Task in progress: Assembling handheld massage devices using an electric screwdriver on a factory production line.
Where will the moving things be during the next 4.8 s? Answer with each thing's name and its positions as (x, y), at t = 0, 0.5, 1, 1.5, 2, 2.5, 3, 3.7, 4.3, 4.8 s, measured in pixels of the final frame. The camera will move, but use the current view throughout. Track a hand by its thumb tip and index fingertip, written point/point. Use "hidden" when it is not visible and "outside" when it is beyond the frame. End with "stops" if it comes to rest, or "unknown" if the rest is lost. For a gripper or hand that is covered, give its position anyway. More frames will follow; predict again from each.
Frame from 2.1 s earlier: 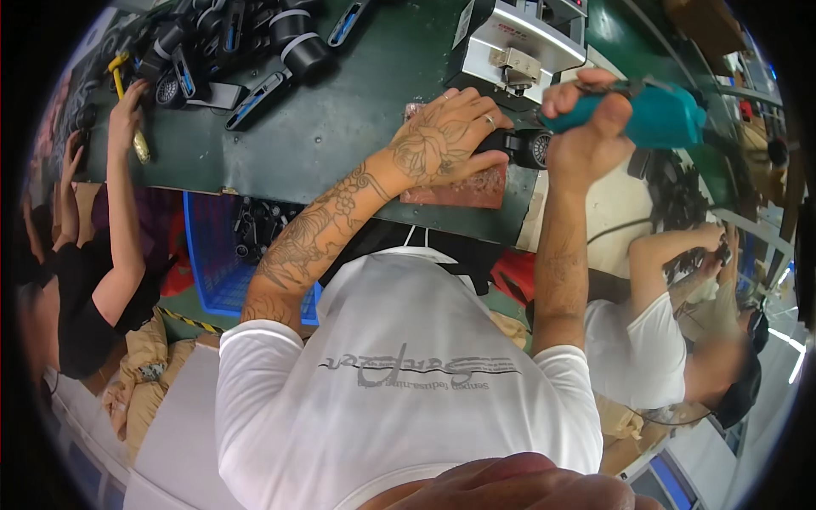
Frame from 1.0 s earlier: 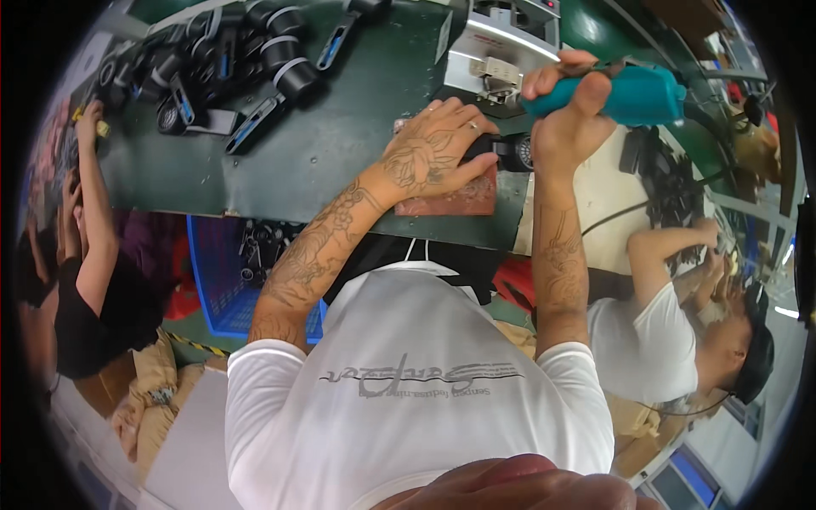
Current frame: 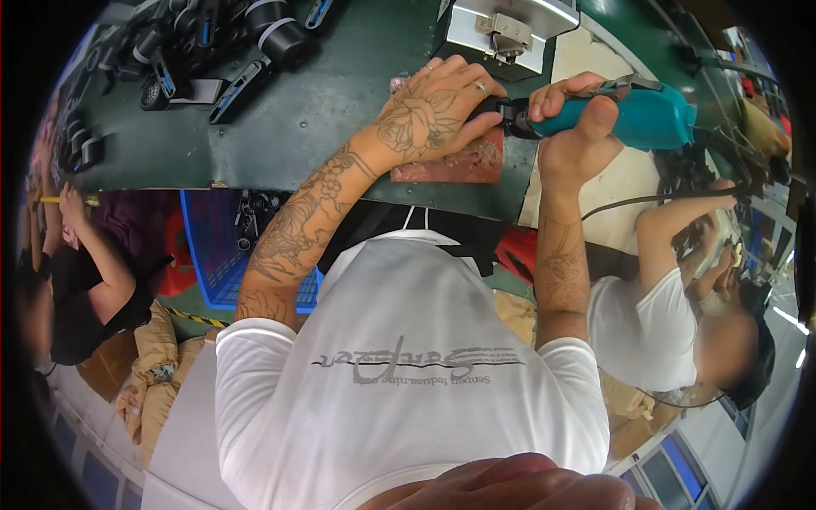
teal electric screwdriver: (618, 115) (623, 120) (642, 201) (625, 169) (633, 164) (647, 185) (654, 219) (647, 197) (621, 142) (625, 135)
black handheld massager: (504, 113) (512, 129) (126, 130) hidden hidden hidden hidden hidden hidden hidden
black handheld massager: hidden hidden hidden (700, 178) (700, 178) (700, 178) (632, 98) (516, 135) (497, 133) (501, 136)
left hand: (492, 118)/(499, 95) (492, 135)/(496, 111) (147, 131)/(132, 132) outside unknown
right hand: (601, 105)/(569, 81) (627, 112)/(581, 90) (650, 216)/(623, 160) (607, 166)/(597, 142) (614, 162)/(607, 144) (632, 183)/(635, 161) (649, 208)/(630, 186) (662, 214)/(611, 125) (646, 161)/(583, 76) (638, 154)/(576, 76)

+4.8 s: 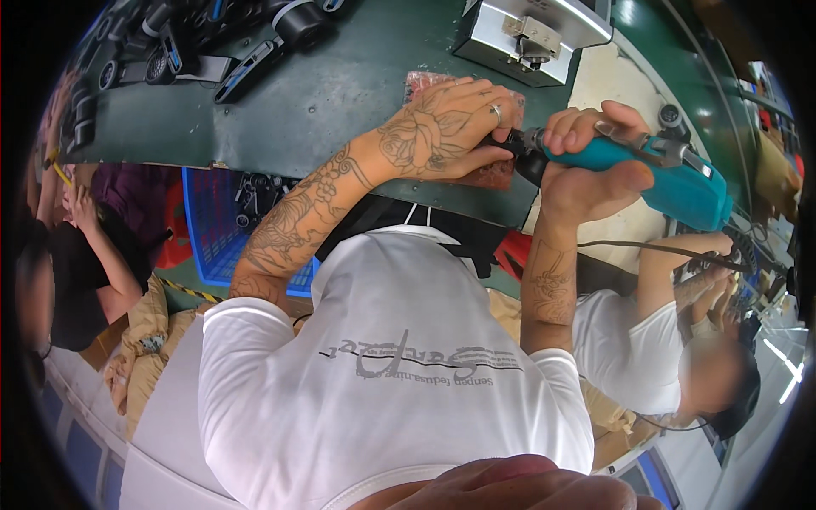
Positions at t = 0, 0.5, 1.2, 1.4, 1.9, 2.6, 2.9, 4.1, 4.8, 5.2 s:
teal electric screwdriver: (644, 166) (642, 173) (641, 173) (642, 167) (645, 174) (644, 168) (685, 149) (638, 111) (648, 58) (652, 76)
black handheld massager: (515, 147) (518, 146) (519, 152) (521, 156) (526, 164) (522, 161) (524, 141) (520, 120) stops
left hand: (505, 154)/(493, 132) (501, 158)/(508, 129) (500, 156)/(498, 132) (500, 157)/(492, 138) (495, 164)/(490, 140) (502, 157)/(510, 133) (509, 146)/(512, 119) (508, 138)/(512, 105) (506, 128)/(511, 103) (503, 124)/(510, 103)
right hand: (655, 190)/(601, 96) (650, 193)/(600, 100) (647, 200)/(595, 99) (653, 196)/(595, 95) (644, 200)/(591, 100) (660, 200)/(598, 96) (709, 180)/(640, 79) (622, 100)/(594, 76) (639, 42)/(600, 11) (641, 60)/(598, 32)

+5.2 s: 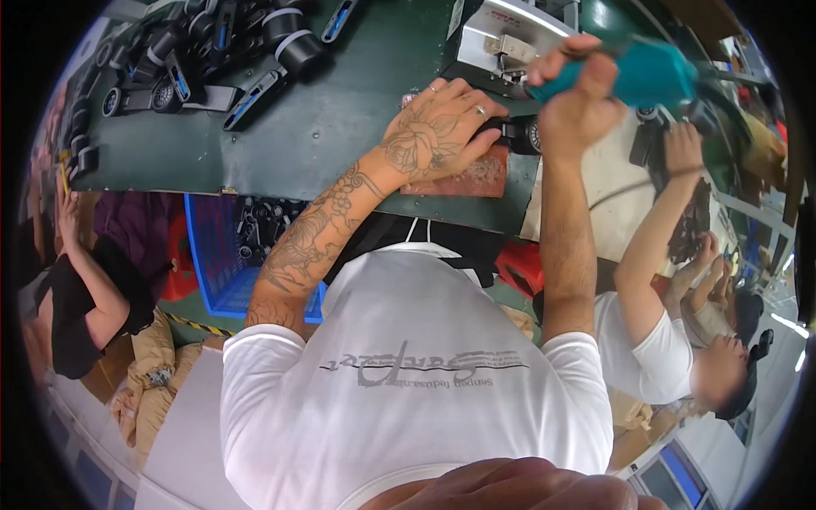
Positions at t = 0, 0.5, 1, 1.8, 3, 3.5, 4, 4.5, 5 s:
teal electric screwdriver: (622, 76) (621, 142) (614, 136) (629, 216) (621, 246) (632, 230) (625, 196) (661, 174) (614, 56)
black handheld massager: (506, 131) (508, 131) (508, 129) (503, 144) (135, 124) stops
black handheld massager: (645, 130) (645, 130) (645, 130) hidden (626, 111) (620, 140) (537, 151) (525, 149) (506, 144)
left hand: (495, 137)/(499, 118) (496, 139)/(502, 117) (495, 138)/(501, 113) (484, 165)/(484, 136) (638, 124)/(612, 93) (590, 138)/(587, 115) (511, 156)/(513, 127) (509, 149)/(509, 124) (503, 157)/(507, 126)
right hand: (610, 64)/(572, 44) (612, 141)/(578, 101) (592, 132)/(565, 111) (639, 235)/(605, 171) (585, 235)/(598, 209) (610, 215)/(611, 189) (634, 206)/(577, 139) (688, 209)/(631, 104) (600, 49)/(561, 26)

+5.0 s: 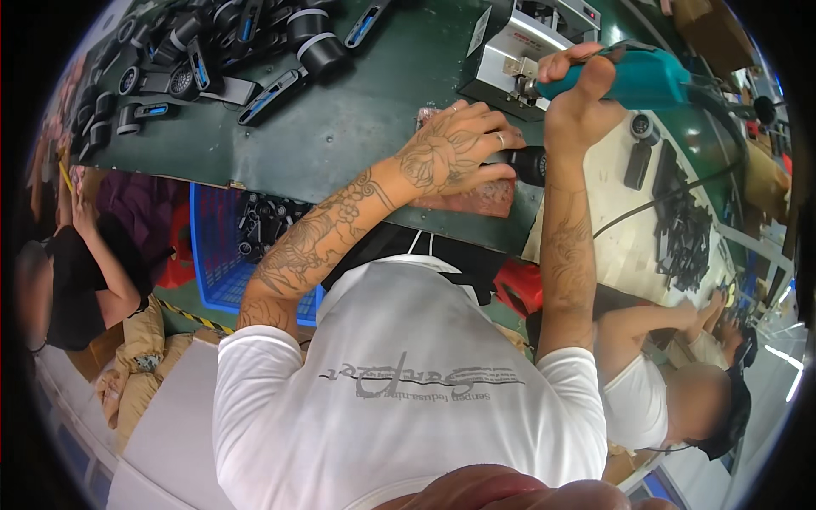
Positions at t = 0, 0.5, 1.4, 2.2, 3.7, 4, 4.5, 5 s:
teal electric screwdriver: (622, 79) (634, 135) (626, 116) (635, 176) (610, 87) (585, 92) (586, 96) (569, 95)
black handheld massager: (513, 162) (517, 153) (517, 154) (518, 152) (414, 120) (287, 106) (169, 116) (258, 30)
left hand: (509, 174)/(514, 144) (507, 172)/(510, 139) (509, 169)/(510, 137) (503, 156)/(517, 136) (342, 142)/(340, 118) (154, 173)/(149, 174) (163, 114)/(128, 131) outside
right hand: (610, 72)/(573, 48) (630, 123)/(591, 88) (620, 100)/(581, 84) (631, 174)/(594, 127) (593, 84)/(607, 71) (562, 88)/(580, 83) (565, 96)/(594, 82) (549, 96)/(586, 74)

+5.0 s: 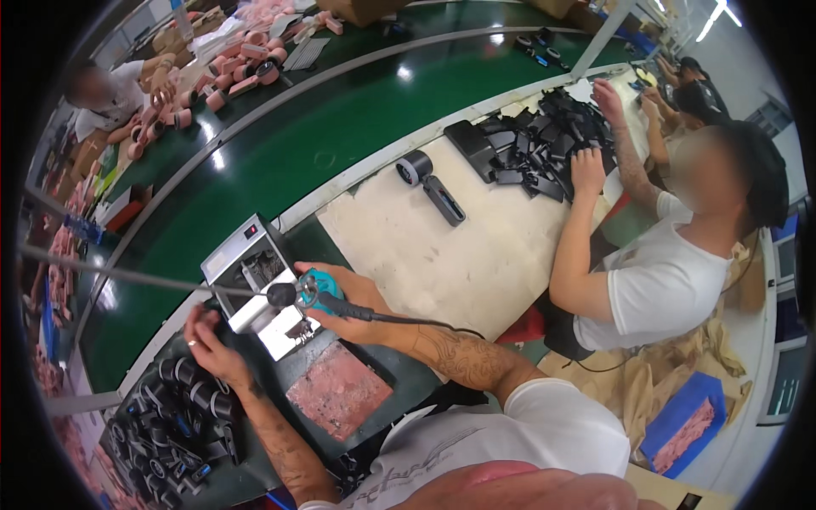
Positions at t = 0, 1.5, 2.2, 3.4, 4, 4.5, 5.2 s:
left hand: (199, 324)/(196, 307) (243, 324)/(235, 311) (239, 327)/(229, 310) stops

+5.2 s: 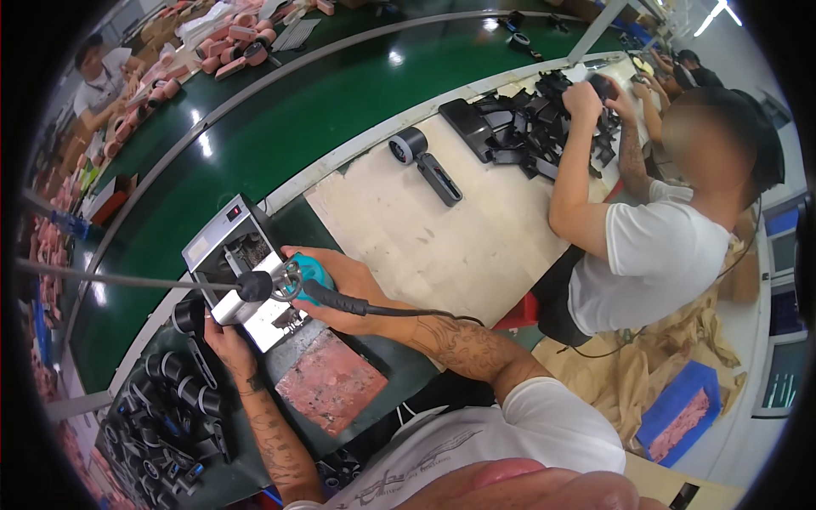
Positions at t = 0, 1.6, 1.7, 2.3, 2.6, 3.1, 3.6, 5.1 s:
teal electric screwdriver: (307, 279) (313, 288) (313, 289) (313, 286) (315, 284) (311, 284) (310, 286) (310, 262)
right hand: (301, 304)/(293, 248) (300, 308)/(296, 252) (300, 307)/(295, 251) (297, 303)/(295, 255) (304, 303)/(295, 251) (308, 305)/(294, 251) (307, 304)/(294, 249) (304, 285)/(303, 243)

